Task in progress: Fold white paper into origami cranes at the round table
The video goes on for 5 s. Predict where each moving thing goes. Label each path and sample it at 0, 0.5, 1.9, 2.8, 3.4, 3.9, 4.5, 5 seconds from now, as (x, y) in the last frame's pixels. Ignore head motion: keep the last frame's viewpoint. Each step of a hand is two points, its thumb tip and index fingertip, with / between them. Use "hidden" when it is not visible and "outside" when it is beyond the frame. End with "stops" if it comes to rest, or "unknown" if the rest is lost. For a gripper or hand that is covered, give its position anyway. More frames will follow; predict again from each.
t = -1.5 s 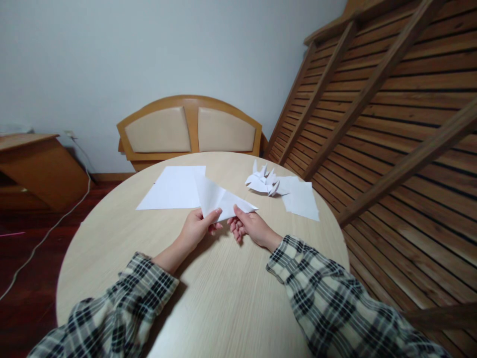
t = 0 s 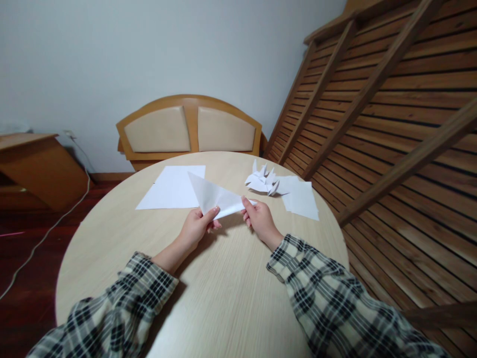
white paper folded into a triangle: (218, 199) (217, 199) (223, 202) (225, 203) stops
left hand: (220, 208)/(219, 226) (220, 208)/(219, 225) (231, 221)/(230, 227) (233, 224)/(230, 231) (232, 223)/(230, 231) (230, 217)/(230, 228) (228, 215)/(228, 225) (227, 214)/(229, 224)
right hand: (242, 196)/(242, 213) (249, 193)/(244, 211) (231, 205)/(238, 223) (225, 217)/(232, 227) (224, 218)/(231, 227) (232, 206)/(234, 227) (234, 204)/(240, 220) (234, 204)/(239, 220)

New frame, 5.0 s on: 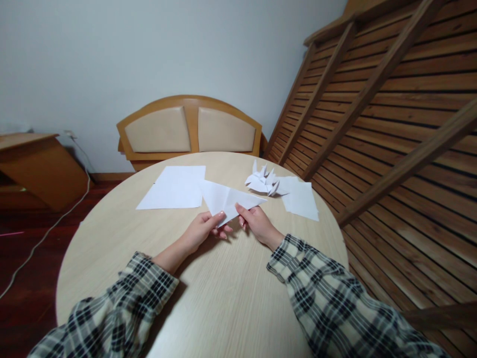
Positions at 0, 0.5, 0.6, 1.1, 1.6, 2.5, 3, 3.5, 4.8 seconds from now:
white paper folded into a triangle: (227, 201) (227, 204) (227, 204) (225, 201) (223, 200) (222, 200) (231, 197) (231, 197) (230, 211)
left hand: (227, 214)/(229, 224) (230, 219)/(228, 230) (230, 219)/(228, 231) (228, 217)/(227, 229) (225, 215)/(226, 228) (225, 215)/(225, 230) (231, 222)/(230, 226) (233, 224)/(230, 229) (227, 216)/(217, 233)
right hand: (234, 204)/(239, 220) (225, 217)/(231, 226) (224, 217)/(232, 227) (236, 204)/(235, 226) (249, 194)/(244, 211) (247, 194)/(245, 210) (235, 203)/(241, 221) (235, 203)/(241, 221) (227, 219)/(228, 223)

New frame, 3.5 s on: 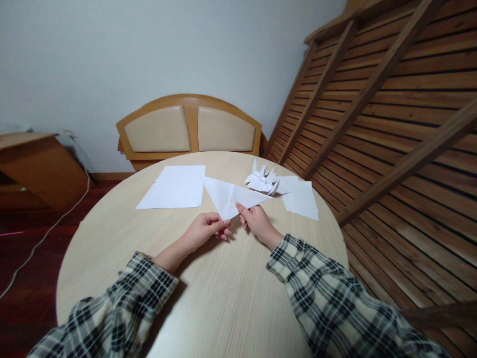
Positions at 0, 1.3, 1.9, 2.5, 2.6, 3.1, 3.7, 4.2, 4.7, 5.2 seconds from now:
white paper folded into a triangle: (231, 197) (230, 210) (230, 212) (230, 213) (230, 213) (230, 211) (231, 215) (234, 205) stops
left hand: (233, 223)/(230, 228) (226, 216)/(217, 233) (222, 210)/(213, 231) (206, 200)/(203, 221) (202, 197)/(200, 220) (231, 221)/(219, 237) (196, 195)/(195, 213) (227, 215)/(221, 231) (230, 223)/(227, 234) (231, 224)/(229, 229)
right hand: (235, 202)/(241, 221) (226, 219)/(228, 222) (226, 220)/(229, 222) (225, 223)/(232, 226) (225, 223)/(232, 227) (226, 219)/(230, 223) (226, 224)/(232, 227) (229, 213)/(233, 218) (231, 208)/(235, 213) (233, 207)/(235, 209)

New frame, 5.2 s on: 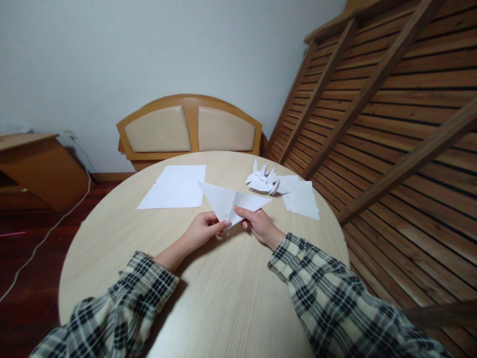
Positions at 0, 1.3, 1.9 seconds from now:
white paper folded into a triangle: (233, 203) (227, 217) (227, 218)
left hand: (231, 224)/(229, 229) (218, 206)/(216, 216) (219, 206)/(217, 217)

